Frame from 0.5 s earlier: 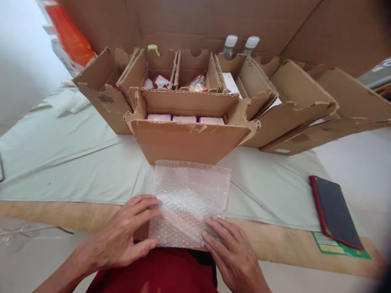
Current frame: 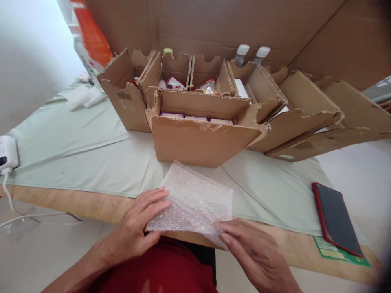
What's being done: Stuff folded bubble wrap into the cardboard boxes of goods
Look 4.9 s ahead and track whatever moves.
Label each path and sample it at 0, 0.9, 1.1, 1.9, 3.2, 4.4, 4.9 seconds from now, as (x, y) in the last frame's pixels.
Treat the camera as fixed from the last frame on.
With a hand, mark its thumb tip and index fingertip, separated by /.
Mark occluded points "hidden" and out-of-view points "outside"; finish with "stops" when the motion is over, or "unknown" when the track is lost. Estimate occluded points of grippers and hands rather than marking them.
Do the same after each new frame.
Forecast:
clear bubble wrap sheet: (192, 203) (198, 191) (198, 193) (193, 187) (195, 192) (143, 178) (140, 176)
left hand: (158, 221)/(172, 209) (169, 180)/(167, 170) (169, 181)/(167, 180) (138, 193)/(158, 190) (163, 184)/(164, 189) (136, 204)/(148, 197) (133, 200)/(138, 181)
right hand: (225, 230)/(215, 227) (226, 194)/(232, 179) (220, 188)/(221, 182) (234, 219)/(229, 205) (220, 183)/(221, 186) (161, 203)/(155, 197) (154, 187)/(147, 186)

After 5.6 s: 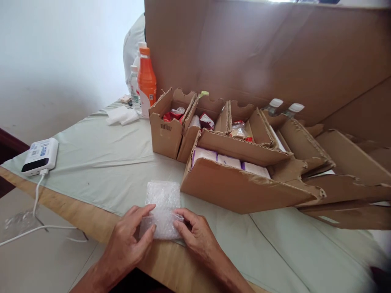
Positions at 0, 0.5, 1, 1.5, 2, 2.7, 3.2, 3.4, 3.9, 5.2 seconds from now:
clear bubble wrap sheet: (163, 210) (165, 209) (182, 244) (188, 236) (188, 242) (186, 249) (228, 257) (297, 217) (272, 173) (242, 164)
left hand: (151, 221)/(156, 206) (154, 222)/(160, 207) (155, 233)/(165, 225) (171, 227)/(178, 225) (156, 215)/(158, 207) (151, 227)/(160, 209) (168, 231)/(184, 226) (190, 184)/(201, 175) (216, 155)/(215, 157) (216, 154)/(214, 162)
right hand: (176, 221)/(169, 217) (176, 223)/(171, 222) (217, 234)/(205, 247) (184, 248)/(175, 229) (230, 248)/(230, 242) (221, 272)/(215, 250) (271, 280)/(262, 267) (339, 240)/(348, 220) (291, 178)/(278, 185) (262, 176)/(249, 182)

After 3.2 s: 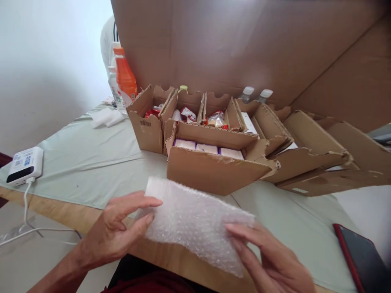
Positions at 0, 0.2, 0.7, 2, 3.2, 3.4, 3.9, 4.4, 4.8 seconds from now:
clear bubble wrap sheet: (195, 224) (231, 178) (229, 150) (210, 147) (227, 161) stops
cardboard box of purple-and-white packs: (214, 161) (214, 161) (214, 161) (214, 161) (214, 163) (216, 171) (223, 168) (241, 181) (190, 180)
left hand: (147, 212)/(161, 206) (159, 167)/(169, 159) (187, 142)/(189, 145) (191, 142)/(191, 150) (191, 164)/(181, 151) (191, 183)/(181, 168) (187, 190)/(172, 163) (196, 192)/(176, 150) (157, 197)/(142, 168)
right hand: (235, 239)/(225, 228) (275, 194)/(280, 178) (248, 153)/(242, 162) (230, 155)/(221, 164) (235, 184)/(243, 167) (237, 197)/(247, 180) (252, 200)/(265, 179) (259, 200)/(278, 183) (213, 203)/(227, 183)

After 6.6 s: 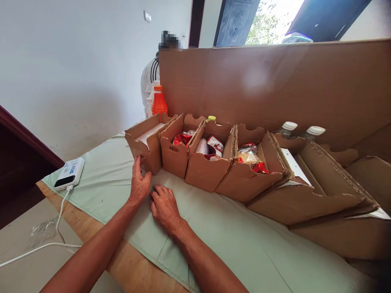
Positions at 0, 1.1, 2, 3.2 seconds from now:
left hand: (149, 172)/(140, 154) (158, 185)/(157, 176) (266, 272)/(268, 268) outside
right hand: (151, 202)/(149, 197) (143, 251)/(148, 232) outside/(232, 265) outside

